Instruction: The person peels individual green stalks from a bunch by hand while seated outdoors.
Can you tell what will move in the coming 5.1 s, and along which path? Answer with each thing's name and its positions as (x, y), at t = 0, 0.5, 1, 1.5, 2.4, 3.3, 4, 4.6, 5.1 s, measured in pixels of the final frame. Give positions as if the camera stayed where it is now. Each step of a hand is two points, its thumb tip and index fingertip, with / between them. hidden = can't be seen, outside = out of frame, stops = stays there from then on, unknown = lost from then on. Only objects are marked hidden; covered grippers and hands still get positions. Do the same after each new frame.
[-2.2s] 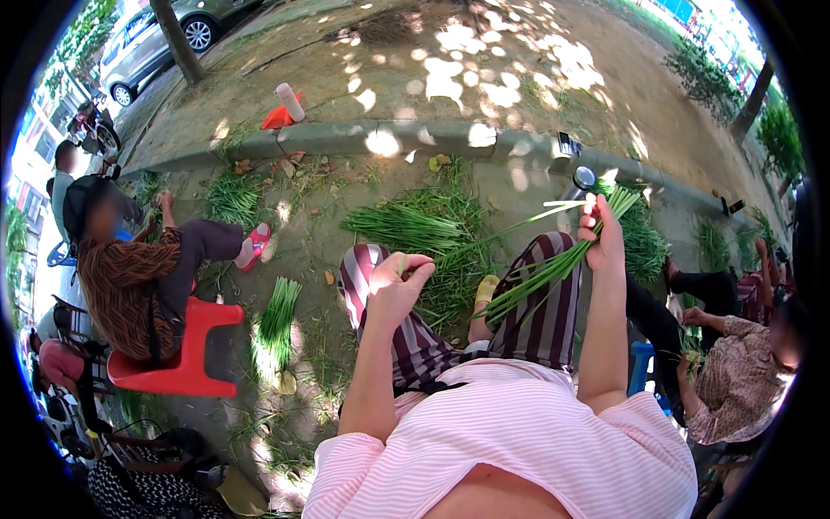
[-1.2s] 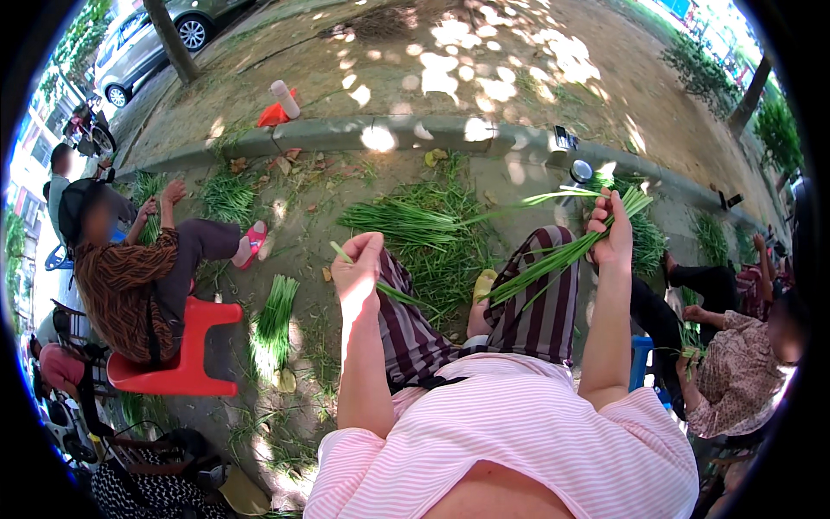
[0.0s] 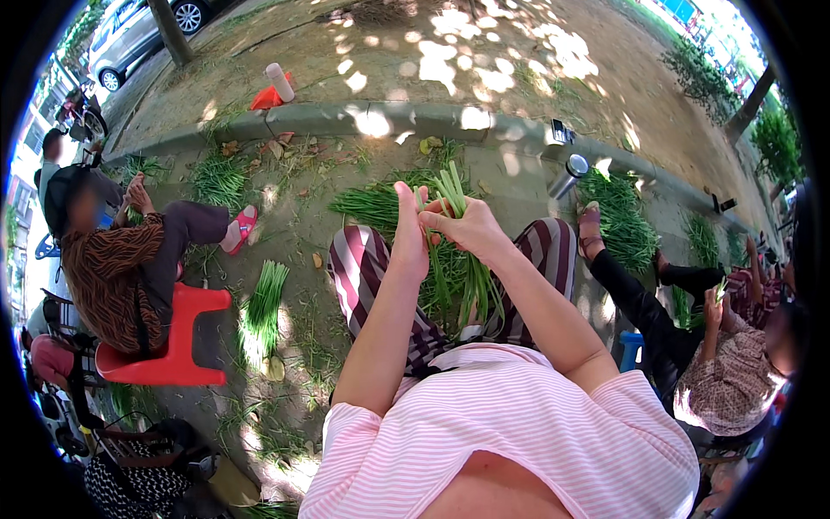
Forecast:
bunch of green chive stalks: (464, 240) (493, 223) (537, 222) (512, 241) (525, 261) (533, 262) (535, 262) (537, 261) (533, 253)
left hand: (397, 185)/(432, 190) (398, 190)/(420, 189) (244, 150)/(236, 140) (453, 212)/(460, 207) (378, 204)/(380, 196) (368, 214)/(369, 208) (365, 262)/(365, 256) (365, 258)/(360, 257) (342, 238)/(346, 240)
right hand: (427, 215)/(432, 218) (472, 185)/(470, 189) (561, 165)/(553, 162) (525, 195)/(515, 192) (545, 213)/(538, 211) (558, 214)/(551, 212) (558, 212)/(552, 210) (558, 211)/(551, 210) (555, 205)/(548, 202)

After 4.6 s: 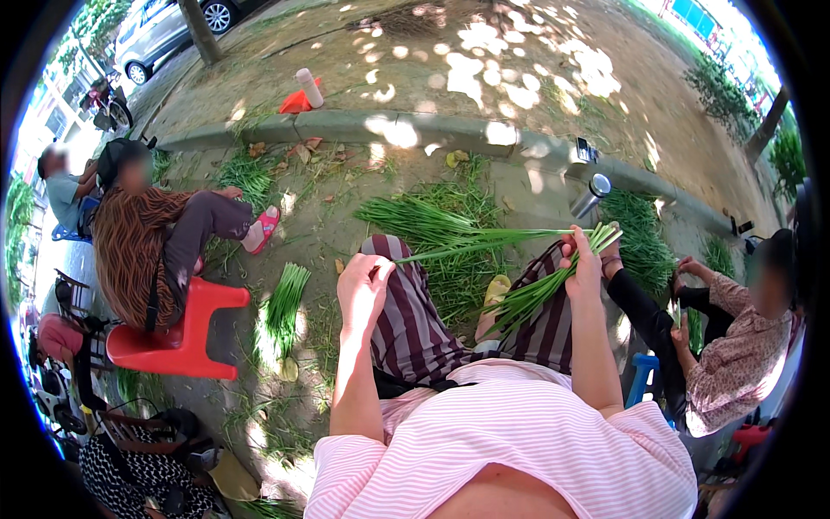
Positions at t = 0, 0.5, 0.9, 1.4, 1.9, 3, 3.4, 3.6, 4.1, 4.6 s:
bunch of green chive stalks: (558, 278) (554, 270) (554, 267) (557, 260) (578, 255) (533, 254) (538, 248) (526, 244) (508, 241) (508, 219)
left hand: (391, 266)/(386, 264) (369, 245)/(373, 247) (361, 238)/(363, 241) (342, 233)/(345, 235) (314, 239)/(322, 240) (482, 229)/(480, 227) (474, 243)/(467, 235) (482, 235)/(476, 216) (498, 260)/(486, 237) (494, 244)/(489, 237)
right hand: (580, 230)/(574, 229) (578, 224)/(571, 220) (580, 221)/(575, 216) (582, 213)/(577, 212) (627, 220)/(621, 217) (565, 204)/(557, 206) (551, 199)/(545, 199) (524, 206)/(518, 207) (505, 206)/(500, 218) (520, 176)/(509, 187)

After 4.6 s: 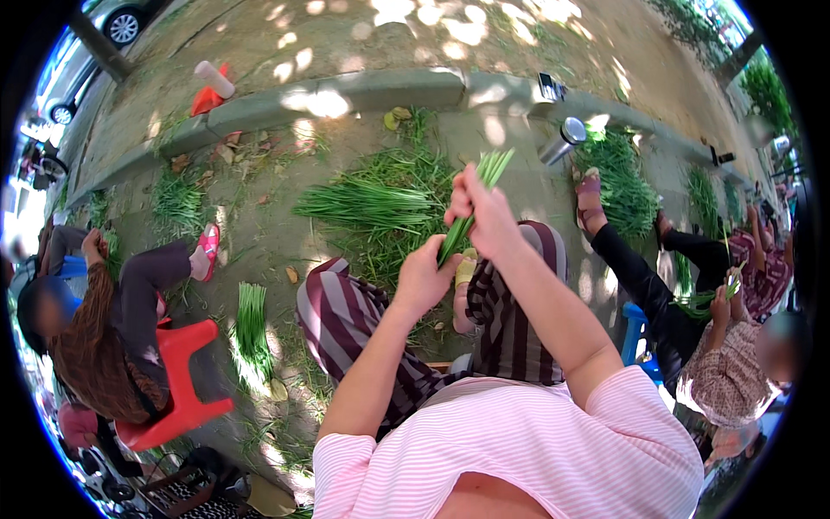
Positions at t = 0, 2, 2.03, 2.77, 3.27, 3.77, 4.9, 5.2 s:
bunch of green chive stalks: (467, 215) (503, 224) (503, 224) (503, 224) (503, 224) (503, 224) hidden hidden
bunch of green chive stalks: (376, 208) (376, 208) (376, 208) (376, 208) (376, 208) (369, 207) (352, 199) (344, 211)
left hand: (454, 256)/(446, 245) (451, 283)/(444, 258) (450, 283)/(443, 258) (432, 293)/(422, 268) (432, 292)/(421, 268) (433, 292)/(421, 268) (384, 243)/(372, 208) (416, 233)/(414, 194)
right hand: (476, 166)/(464, 182) (431, 186)/(434, 184) (426, 189)/(428, 188) (412, 226)/(411, 216) (404, 236)/(407, 222) (402, 229)/(405, 224) (393, 215)/(404, 225) (425, 230)/(430, 244)

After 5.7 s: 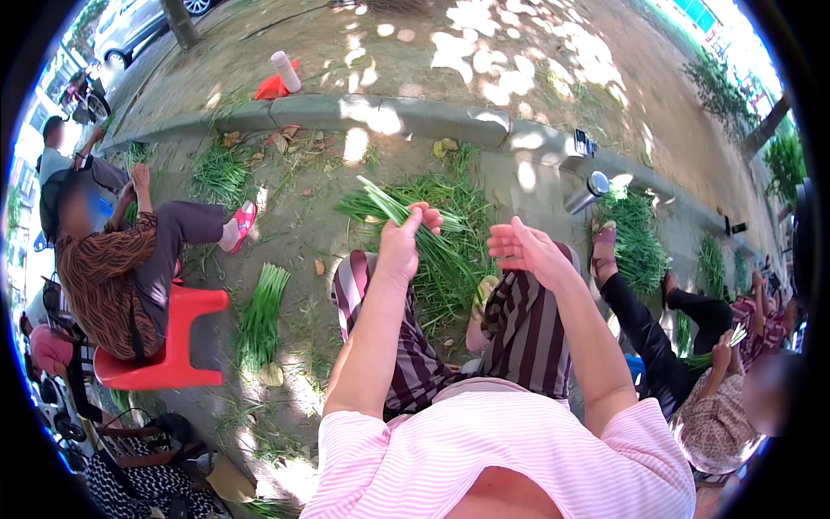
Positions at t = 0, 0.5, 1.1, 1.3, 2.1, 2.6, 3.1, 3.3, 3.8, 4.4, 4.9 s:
bunch of green chive stalks: (418, 236) (414, 209) (412, 216) (427, 215) (373, 208) (359, 206) (368, 206) (391, 191) (404, 201) (401, 206) (379, 204)
thin green chive stalk: hidden hidden hidden (439, 166) (495, 133) (521, 129) (521, 138) (519, 133) (517, 130) (539, 145) (543, 147)
left hand: (421, 209)/(428, 206) (404, 167)/(413, 160) (423, 167)/(429, 164) (442, 167)/(450, 165) (387, 157)/(391, 156) (385, 157)/(383, 160) (395, 160)/(394, 161) (419, 164)/(418, 163) (436, 179)/(436, 182) (432, 189)/(433, 194) (408, 185)/(404, 187)
right hand: (517, 219)/(494, 233) (444, 207)/(438, 206) (452, 153)/(445, 158) (442, 144)/(438, 154) (517, 118)/(510, 118) (540, 120)/(533, 119) (553, 122)/(545, 121) (539, 119)/(530, 119) (536, 120)/(529, 119) (567, 136)/(561, 134) (572, 138)/(566, 135)

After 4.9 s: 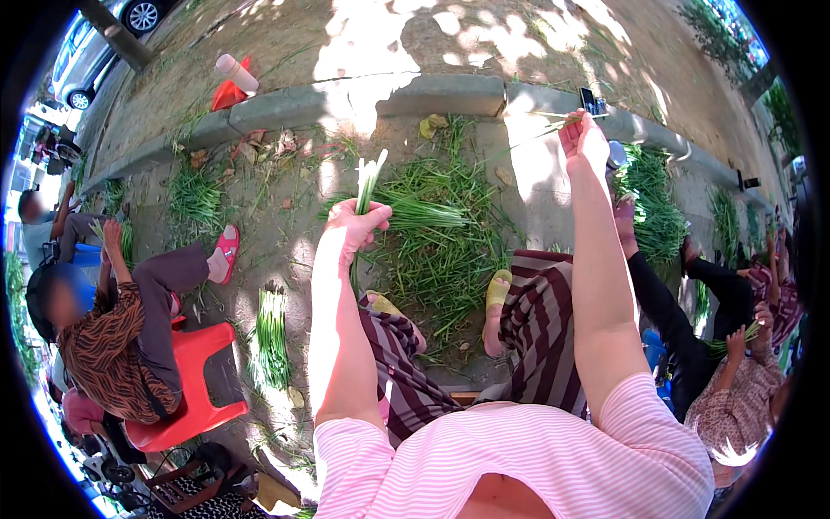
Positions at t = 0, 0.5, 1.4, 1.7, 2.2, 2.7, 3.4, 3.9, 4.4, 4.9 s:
bunch of green chive stalks: (362, 215) (351, 217) (351, 229) (354, 235) (378, 237) (407, 221) (359, 198) (326, 212) (332, 208) (331, 218)
thin green chive stalk: (551, 127) (528, 137) (483, 144) (551, 127) (462, 168) (456, 215) (495, 185) (525, 163) stops
long leafy green chive stalk: hidden hidden hidden hidden hidden (413, 192) (444, 175) (471, 143) (459, 135) (455, 129)
left hand: (388, 209)/(384, 211) (375, 200)/(372, 200) (357, 188)/(354, 189) (341, 185)/(339, 187) (393, 192)/(387, 174) (433, 201)/(433, 187) (372, 176)/(382, 183) (339, 187)/(341, 191) (343, 184)/(347, 187) (332, 182)/(335, 182)
right hand: (587, 114)/(580, 110) (584, 113)/(576, 110) (579, 117)/(571, 113) (585, 119)/(577, 114) (463, 140)/(452, 143) (416, 153)/(415, 165) (480, 115)/(473, 123) (549, 111)/(536, 110) (554, 116)/(541, 110) (555, 117)/(546, 114)

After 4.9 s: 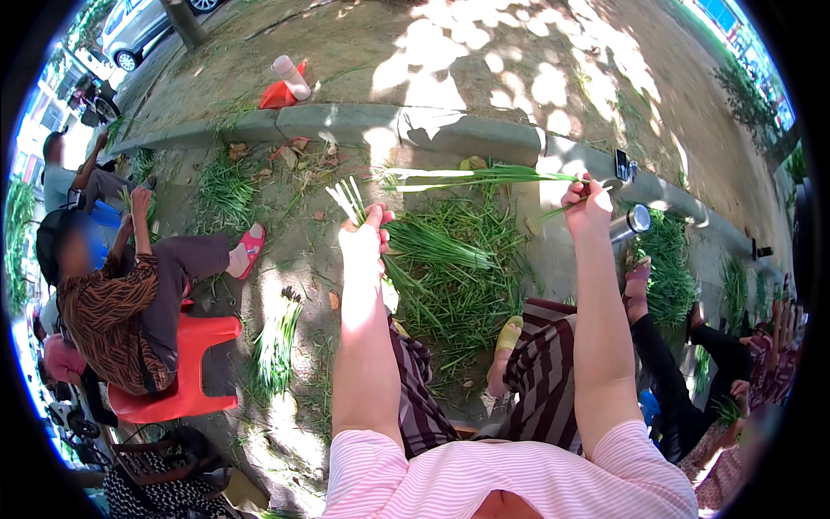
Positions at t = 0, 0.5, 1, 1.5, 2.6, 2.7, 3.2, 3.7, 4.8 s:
bunch of green chive stalks: (372, 240) (376, 223) (390, 231) (401, 233) (388, 228) (381, 233) (381, 242) (389, 233) (402, 239)
long leafy green chive stalk: (499, 175) (496, 185) (494, 192) (496, 195) (496, 186) (498, 181) (496, 163) (483, 201) (503, 189)
left hand: (379, 206)/(382, 207) (392, 209)/(386, 194) (417, 212)/(411, 202) (427, 224)/(423, 220) (406, 207)/(403, 207) (394, 206)/(391, 206) (377, 200)/(385, 207) (392, 196)/(401, 195) (431, 236)/(425, 237)

